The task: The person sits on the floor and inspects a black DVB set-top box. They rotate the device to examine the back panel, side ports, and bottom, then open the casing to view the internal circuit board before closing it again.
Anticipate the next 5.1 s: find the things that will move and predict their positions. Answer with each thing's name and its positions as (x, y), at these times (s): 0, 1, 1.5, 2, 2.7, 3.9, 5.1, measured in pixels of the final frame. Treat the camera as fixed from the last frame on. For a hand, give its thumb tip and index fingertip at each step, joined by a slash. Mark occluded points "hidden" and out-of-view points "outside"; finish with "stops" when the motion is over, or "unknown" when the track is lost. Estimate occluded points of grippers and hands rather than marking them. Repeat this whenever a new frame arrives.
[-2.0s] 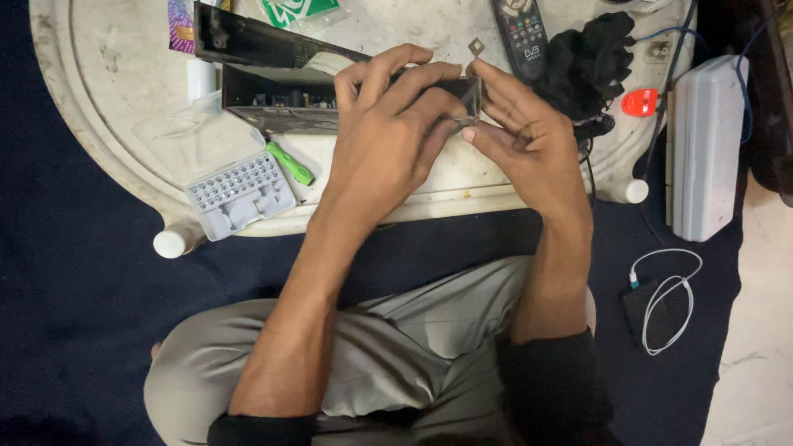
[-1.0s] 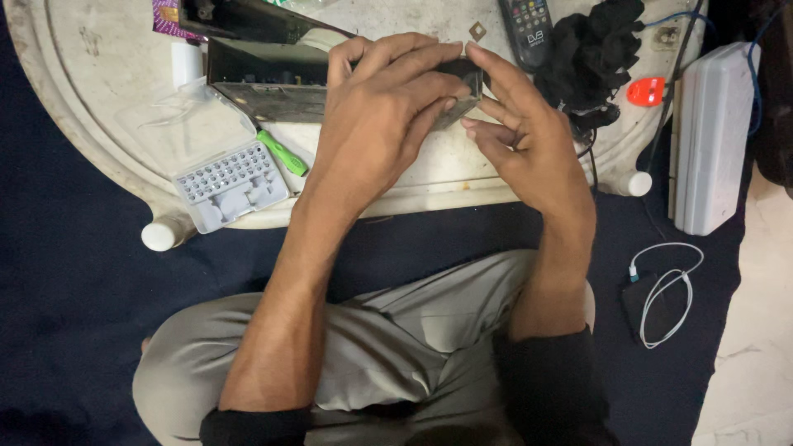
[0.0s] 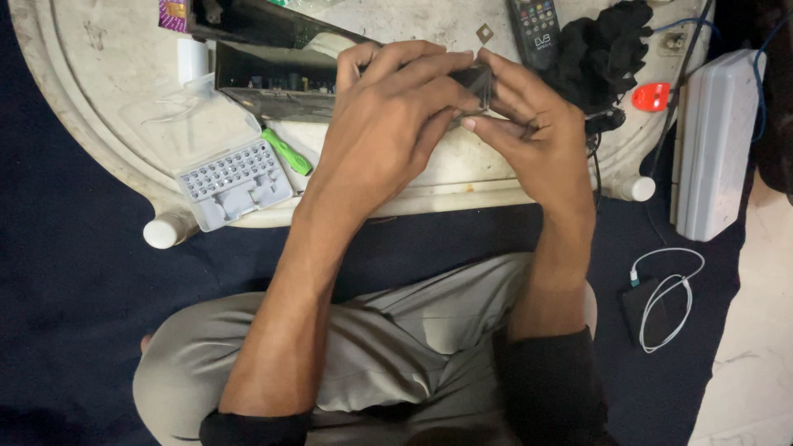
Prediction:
black metal set-top box: (320, 89) (317, 90) (323, 89) (420, 106) (349, 98) (344, 88) (421, 101)
dark gray set-top box front panel: (275, 26) (275, 26) (275, 26) (275, 26) (291, 20) (343, 38) (349, 64)
left hand: (458, 113)/(469, 103) (455, 120)/(462, 108) (453, 124)/(456, 115) (402, 57)/(395, 28) (195, 14)/outside (480, 107)/(546, 14) (411, 102)/(442, 7)
right hand: (466, 125)/(484, 54) (472, 126)/(488, 76) (466, 127)/(479, 99) (467, 134)/(477, 115) (468, 135)/(478, 112) (477, 125)/(489, 108) (466, 129)/(495, 115)

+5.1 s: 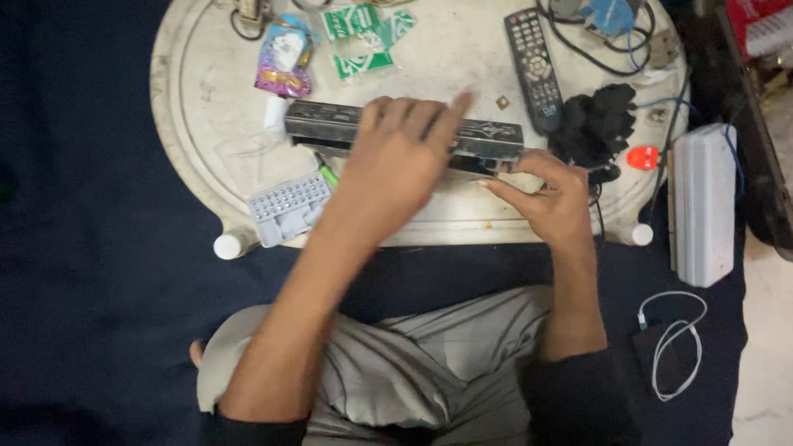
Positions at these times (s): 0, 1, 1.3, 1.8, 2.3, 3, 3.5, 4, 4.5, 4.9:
black metal set-top box: (452, 161) (461, 172) (343, 147) (463, 175) (461, 178) (344, 158) (339, 156) (348, 156) (417, 167) (408, 160)
left hand: (450, 156)/(476, 96) (454, 172)/(476, 123) (451, 164)/(476, 132) (456, 180)/(471, 135) (453, 169)/(473, 137) (449, 168)/(471, 137) (445, 164)/(466, 134) (445, 156)/(459, 129) (399, 137)/(420, 114) (360, 146)/(356, 70)
right hand: (488, 184)/(511, 174) (484, 184)/(520, 133) (484, 184)/(504, 143) (484, 183)/(502, 141) (482, 185)/(500, 144) (482, 185)/(500, 142) (482, 185)/(500, 141) (470, 182)/(489, 135) (468, 177)/(484, 131) (466, 172)/(484, 128)

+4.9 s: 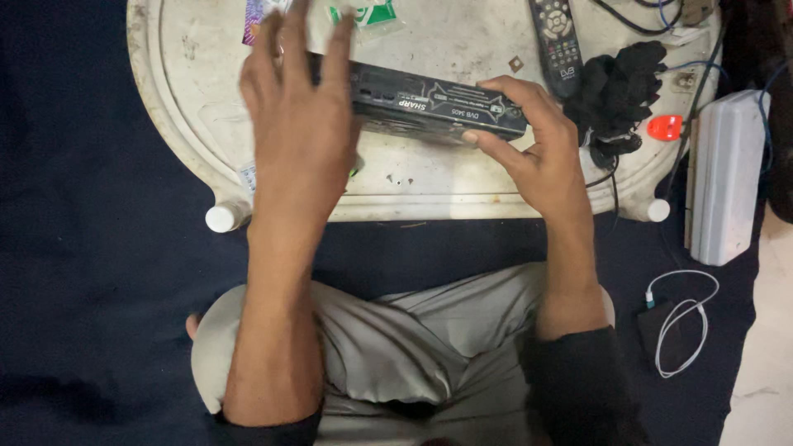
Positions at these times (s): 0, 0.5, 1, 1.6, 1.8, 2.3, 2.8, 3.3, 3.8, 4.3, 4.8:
black metal set-top box: (403, 126) (399, 118) (447, 132) (409, 113) (383, 108) (428, 123) (472, 86) (472, 97) (449, 106) stops
dark gray set-top box front panel: (403, 97) (402, 91) (454, 100) (467, 93) (469, 97) (487, 115) (583, 91) (576, 101) (510, 114) (492, 123) (495, 129)
left hand: (349, 109)/(340, 17) (294, 105)/(269, 54) (357, 128)/(334, 64) (395, 129)/(351, 45) (418, 143)/(378, 59) (458, 161)/(456, 66) (439, 128)/(402, 21) (438, 140)/(418, 43) (467, 146)/(467, 45) (461, 145)/(465, 51) (473, 155)/(488, 94)
right hand: (467, 139)/(488, 87) (468, 135)/(482, 82) (493, 135)/(515, 90) (493, 142)/(511, 91) (491, 144)/(506, 89) (462, 157)/(487, 84) (511, 130)/(555, 64) (488, 145)/(535, 69) (443, 154)/(484, 88) (447, 157)/(478, 84) (458, 165)/(492, 92)

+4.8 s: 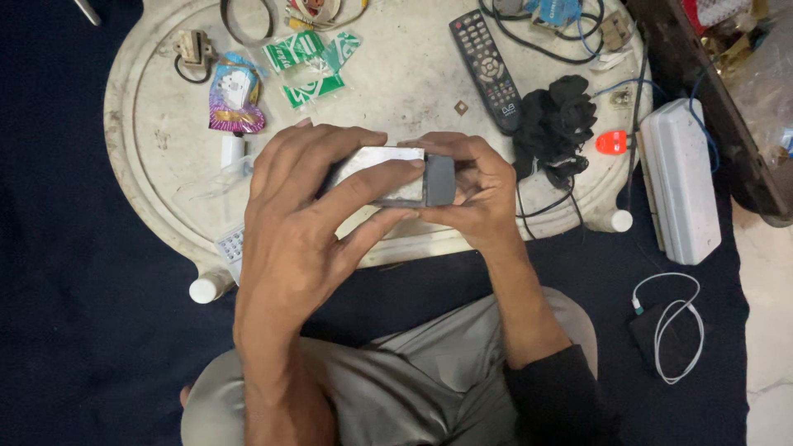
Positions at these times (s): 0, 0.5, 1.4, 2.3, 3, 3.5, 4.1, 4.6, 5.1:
black metal set-top box: (384, 173) (377, 175) (369, 176) (371, 184) (372, 182) (377, 182) (378, 184) (381, 174) (386, 177)
left hand: (405, 214)/(405, 165) (395, 210)/(387, 166) (397, 207)/(370, 141) (397, 216)/(378, 150) (396, 214)/(376, 151) (401, 215)/(380, 153) (403, 217)/(385, 149) (396, 216)/(383, 134) (391, 210)/(386, 136)

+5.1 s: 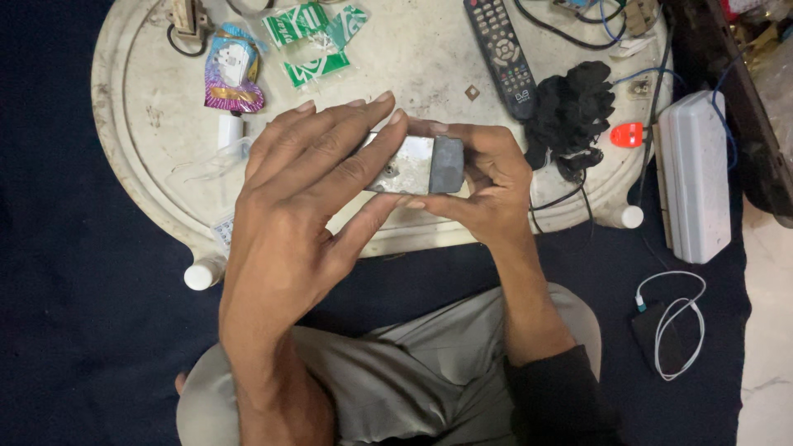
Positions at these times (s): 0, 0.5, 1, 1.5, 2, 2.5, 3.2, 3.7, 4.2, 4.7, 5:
dark gray set-top box front panel: (447, 166) (451, 172) (451, 177) (448, 175) (448, 173) (445, 166) (450, 164) (452, 165) (473, 152) (452, 158) (451, 157)
left hand: (403, 203)/(401, 123) (406, 205)/(400, 127) (404, 211)/(389, 125) (402, 209)/(392, 127) (404, 204)/(400, 152) (403, 202)/(397, 145) (413, 203)/(399, 144) (414, 202)/(402, 147) (415, 197)/(400, 141) stops
right hand: (417, 203)/(451, 134) (426, 205)/(450, 139) (421, 210)/(440, 146) (425, 210)/(442, 147) (421, 204)/(443, 142) (429, 201)/(443, 129) (429, 199)/(441, 128) (432, 200)/(443, 131) (459, 187)/(470, 124) (432, 193)/(446, 128) (427, 192)/(444, 121)

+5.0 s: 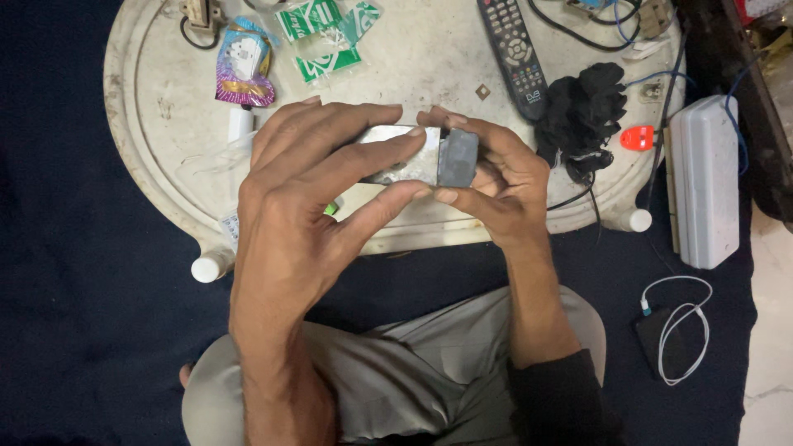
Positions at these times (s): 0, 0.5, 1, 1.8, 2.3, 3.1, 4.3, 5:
left hand: (423, 192)/(408, 140) (416, 195)/(411, 138) (409, 192)/(409, 133) stops
right hand: (434, 191)/(453, 121) (433, 194)/(446, 116) (436, 188)/(451, 112) (443, 183)/(453, 105) (440, 186)/(457, 111) (433, 187)/(447, 109) (452, 188)/(466, 123) (456, 185)/(470, 122)

